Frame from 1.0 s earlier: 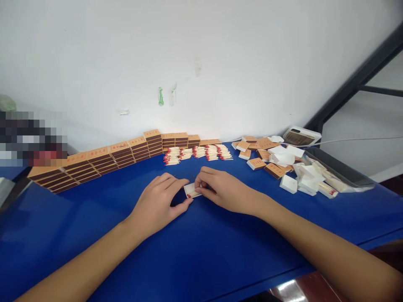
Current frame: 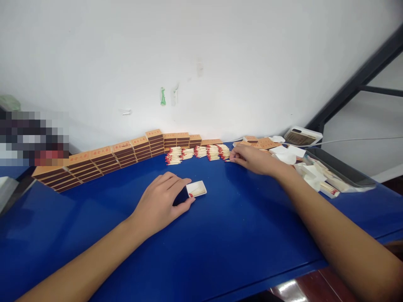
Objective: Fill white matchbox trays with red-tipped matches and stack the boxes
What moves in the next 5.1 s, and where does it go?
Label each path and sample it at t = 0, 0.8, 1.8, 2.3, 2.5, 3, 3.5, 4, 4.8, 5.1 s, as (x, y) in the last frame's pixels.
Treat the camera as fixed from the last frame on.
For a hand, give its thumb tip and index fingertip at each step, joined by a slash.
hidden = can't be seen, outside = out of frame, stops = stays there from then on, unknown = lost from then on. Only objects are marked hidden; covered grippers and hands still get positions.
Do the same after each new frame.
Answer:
red-tipped match: (229, 161) (196, 190) hidden hidden hidden hidden hidden hidden hidden hidden
right hand: (234, 159)/(233, 161) (199, 186)/(200, 188) (231, 158)/(229, 160) (231, 157)/(231, 159) (231, 157)/(231, 159) (231, 158)/(231, 161) (232, 160)/(233, 162) stops

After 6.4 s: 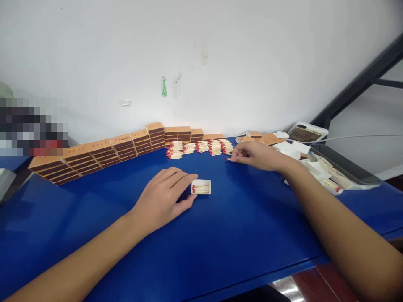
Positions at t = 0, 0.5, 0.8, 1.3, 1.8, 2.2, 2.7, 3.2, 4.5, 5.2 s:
red-tipped match: (231, 157) (222, 158) (199, 182) hidden hidden hidden hidden hidden hidden hidden
red-tipped match: (230, 160) (230, 160) (230, 160) (229, 160) (228, 159) (207, 173) (199, 188) hidden hidden hidden
right hand: (227, 161)/(235, 161) (219, 159)/(224, 162) (200, 181)/(202, 182) (209, 173)/(211, 175) (230, 159)/(233, 160) (211, 171)/(213, 174) (204, 184)/(205, 186) (219, 155)/(219, 158) (218, 156)/(222, 159) (206, 171)/(206, 173)

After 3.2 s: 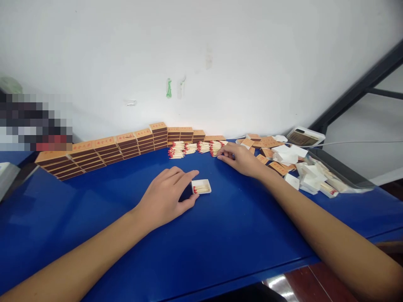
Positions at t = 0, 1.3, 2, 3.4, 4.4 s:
right hand: (220, 156)/(220, 159) (219, 157)/(223, 160) (207, 171)/(208, 173) (205, 174)/(205, 178) (220, 156)/(217, 155)

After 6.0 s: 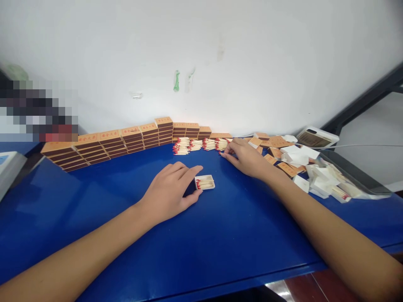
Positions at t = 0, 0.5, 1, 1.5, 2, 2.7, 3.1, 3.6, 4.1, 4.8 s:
red-tipped match: (222, 154) (223, 156) (203, 179) (204, 180) (203, 180) hidden hidden hidden hidden hidden
right hand: (224, 154)/(227, 156) (223, 154)/(226, 159) (204, 176)/(207, 181) (209, 179)/(211, 182) (207, 180)/(210, 183) (226, 155)/(230, 157) (228, 153)/(232, 155) (240, 153)/(243, 156) (239, 153)/(240, 155) (238, 152)/(239, 155)

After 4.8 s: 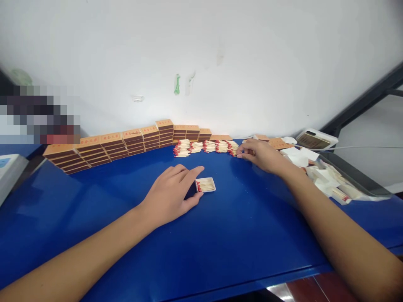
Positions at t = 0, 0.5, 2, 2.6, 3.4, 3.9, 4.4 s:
red-tipped match: hidden hidden hidden (236, 155) (218, 165) (203, 181) hidden
right hand: (238, 154)/(239, 157) (239, 154)/(240, 157) (239, 153)/(239, 155) (237, 154)/(239, 156) (220, 164)/(221, 167) (210, 177)/(209, 179) (238, 153)/(236, 155)

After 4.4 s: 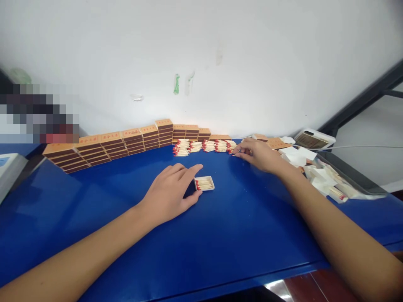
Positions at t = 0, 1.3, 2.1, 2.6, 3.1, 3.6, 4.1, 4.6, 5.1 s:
red-tipped match: (236, 155) (202, 180) hidden hidden hidden hidden hidden hidden hidden
red-tipped match: hidden hidden hidden (234, 154) (234, 155) (234, 155) (234, 155) (203, 180) hidden
right hand: (237, 153)/(235, 155) (208, 179)/(211, 182) (238, 153)/(237, 156) (237, 153)/(237, 155) (237, 153)/(238, 156) (236, 155)/(238, 157) (235, 155)/(238, 158) (206, 182)/(208, 184) (234, 154)/(234, 155)

